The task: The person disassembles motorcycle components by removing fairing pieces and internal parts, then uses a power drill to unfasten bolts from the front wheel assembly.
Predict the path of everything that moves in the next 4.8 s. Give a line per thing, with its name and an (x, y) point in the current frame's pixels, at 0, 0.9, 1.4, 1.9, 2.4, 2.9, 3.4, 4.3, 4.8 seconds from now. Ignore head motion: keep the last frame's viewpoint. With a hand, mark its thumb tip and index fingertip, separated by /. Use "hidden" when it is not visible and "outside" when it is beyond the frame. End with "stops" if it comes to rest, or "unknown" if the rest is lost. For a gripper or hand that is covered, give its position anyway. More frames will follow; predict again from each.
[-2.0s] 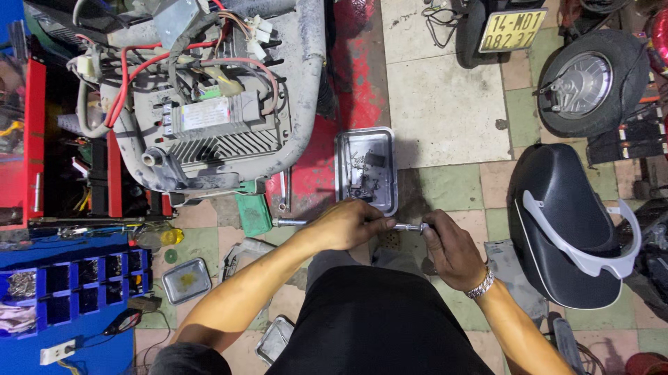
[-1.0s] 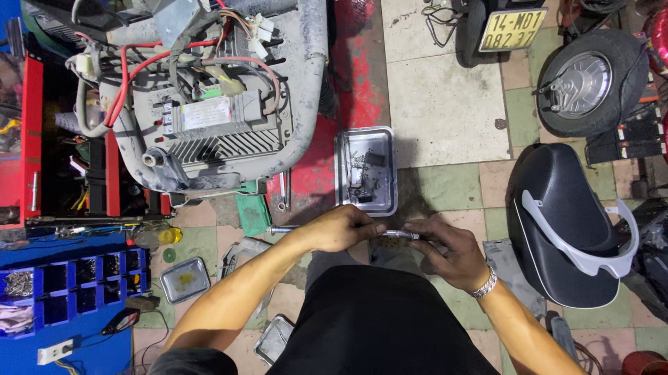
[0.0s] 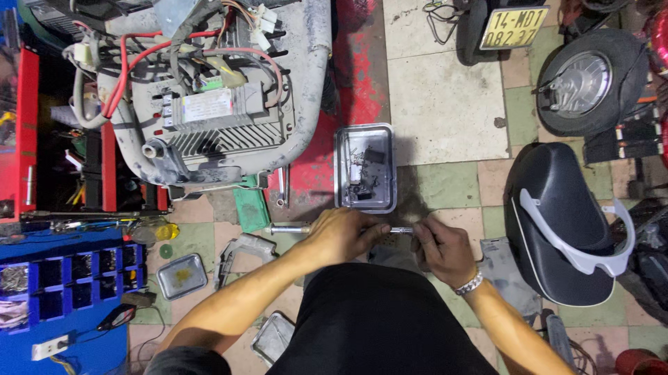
long steel axle bolt: (342, 229) (358, 253) (345, 245) (351, 252) (380, 206) (369, 171) hidden hidden hidden
offset double ring wrench: (287, 184) (287, 184) (287, 184) (287, 184) (287, 184) hidden hidden (279, 172) (168, 140)
silver combination wrench: (281, 186) (281, 186) (281, 186) (281, 186) (281, 186) hidden hidden (236, 196) (130, 181)
left hand: (387, 236)/(380, 236) (380, 243)/(373, 252) (377, 238)/(375, 235) (383, 246)/(379, 251) (382, 185)/(381, 186) (381, 178)/(374, 169) (290, 205)/(283, 198) (240, 218)/(243, 220) (141, 198)/(149, 196)
right hand: (417, 231)/(416, 235) (406, 241)/(409, 240) (400, 245)/(409, 221) (399, 249)/(407, 244) (403, 237)/(404, 248) (413, 253)/(415, 257) (338, 242)/(346, 238) (279, 188)/(289, 193) (218, 163)/(227, 170)

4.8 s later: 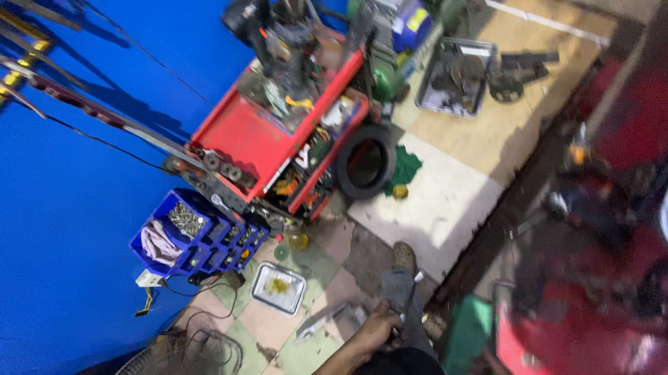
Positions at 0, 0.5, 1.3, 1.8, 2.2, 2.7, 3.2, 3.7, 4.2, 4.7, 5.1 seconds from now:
offset double ring wrench: (460, 271) (385, 159) (385, 112) (407, 132) (468, 151) (518, 205) (531, 208) (506, 228) (502, 321) (512, 328) (512, 328)
silver combination wrench: (409, 300) (394, 140) hidden hidden hidden hidden hidden hidden hidden hidden hidden
small metal socket: hidden hidden hidden hidden (442, 99) (555, 143) (582, 165) (569, 179) (493, 232) (484, 273) (491, 315)
left hand: (401, 320)/(399, 310) (355, 154)/(355, 145) (265, 2)/outside (319, 7)/(320, 1) (452, 104)/(455, 103) (565, 149)/(571, 150) (586, 175)/(590, 175) (563, 180)/(567, 184) (486, 233)/(496, 238) (475, 275)/(483, 273) (481, 319)/(496, 326)
right hand: (482, 322)/(477, 328) (387, 175)/(389, 182) (365, 114)/(368, 123) (403, 124)/(414, 123) (462, 153)/(453, 150) (518, 202)/(507, 198) (548, 203)/(534, 195) (517, 220)/(518, 213) (495, 293)/(500, 293) (464, 294)/(469, 290) (455, 341)/(462, 337)

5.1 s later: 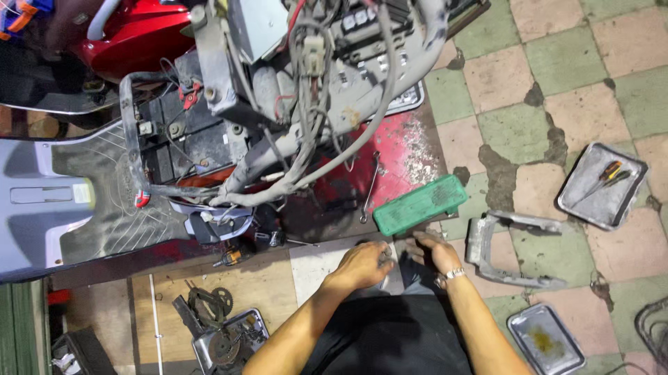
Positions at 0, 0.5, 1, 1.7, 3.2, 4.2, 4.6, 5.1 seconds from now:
small metal socket: (385, 256) (459, 213) hidden hidden hidden hidden hidden hidden
left hand: (395, 263)/(388, 244) (466, 218)/(454, 213) (485, 207)/(464, 199) (492, 204)/(470, 196) (485, 207)/(461, 197) (484, 211)/(467, 204) (483, 216)/(461, 209) (450, 245)/(428, 238)
right hand: (424, 240)/(415, 233) (475, 207)/(465, 210) (474, 197)/(464, 202) (481, 195)/(470, 200) (476, 202)/(465, 204) (476, 208)/(465, 213) (469, 208)/(460, 213) (438, 228)/(429, 234)

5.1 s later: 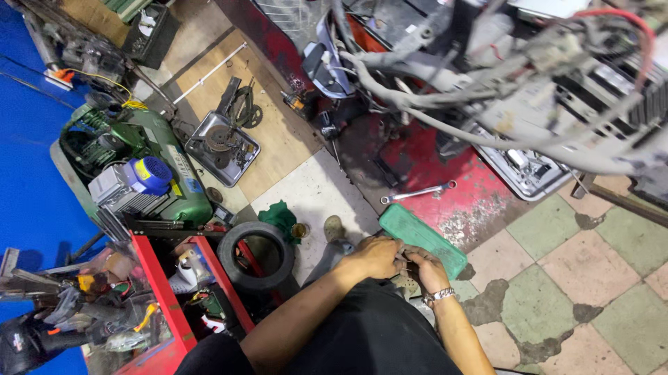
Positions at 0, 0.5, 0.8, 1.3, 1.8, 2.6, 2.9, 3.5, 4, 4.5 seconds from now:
grey U-shaped swingarm: hidden hidden (406, 305) (406, 305) (406, 305) (406, 305) (405, 306) (439, 306) (508, 280) (570, 281)
small metal socket: hidden hidden hidden (374, 273) (379, 309) (384, 313) (386, 314) hidden hidden hidden
left hand: (403, 266)/(399, 246) (343, 207)/(342, 199) (346, 205)/(350, 201) (366, 280)/(380, 274) (372, 313)/(388, 308) (382, 304)/(379, 301) (385, 319)/(384, 313) (394, 321)/(392, 312) (407, 320)/(403, 311) (413, 309)/(404, 312)
right hand: (411, 253)/(401, 248) (354, 214)/(350, 213) (345, 208)/(346, 213) (356, 276)/(358, 272) (354, 313)/(358, 306) (388, 346)/(382, 343) (386, 331)/(377, 329) (403, 336)/(405, 341) (508, 305)/(502, 303) (485, 338)/(500, 339)

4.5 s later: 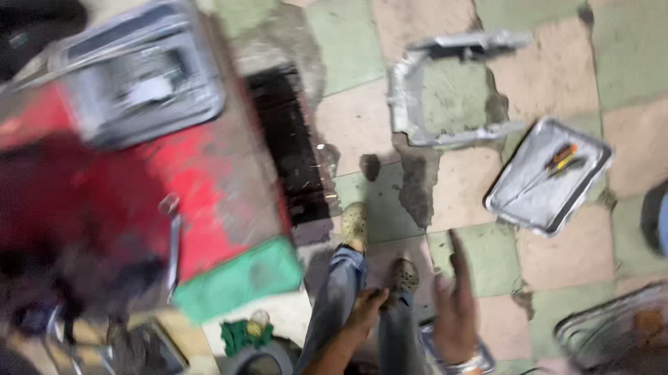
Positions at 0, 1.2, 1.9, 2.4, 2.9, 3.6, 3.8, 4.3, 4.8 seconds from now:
left hand: (388, 291)/(388, 302) outside outside outside outside outside outside outside outside
right hand: (442, 285)/(456, 252) outside outside outside outside outside outside outside outside

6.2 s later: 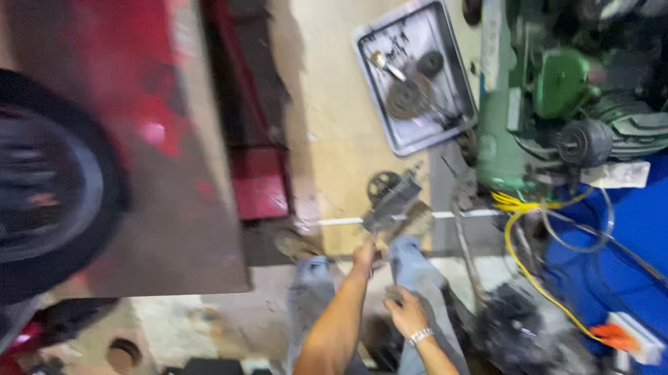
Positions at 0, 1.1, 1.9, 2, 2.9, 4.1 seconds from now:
dark metal jack with gear wheel: (392, 200) (230, 134) (158, 82) (159, 84) (156, 63) (126, 31)
left hand: (375, 231)/(383, 240) (188, 131)/(140, 162) (39, 37)/(62, 68) (57, 93)/(86, 107) (60, 156)/(66, 170) (29, 199)/(14, 215)
right hand: (386, 300)/(387, 289) (321, 171)/(312, 195) (189, 85)/(204, 85) (189, 87)/(207, 85) (177, 79)/(182, 46) (137, 25)/outside

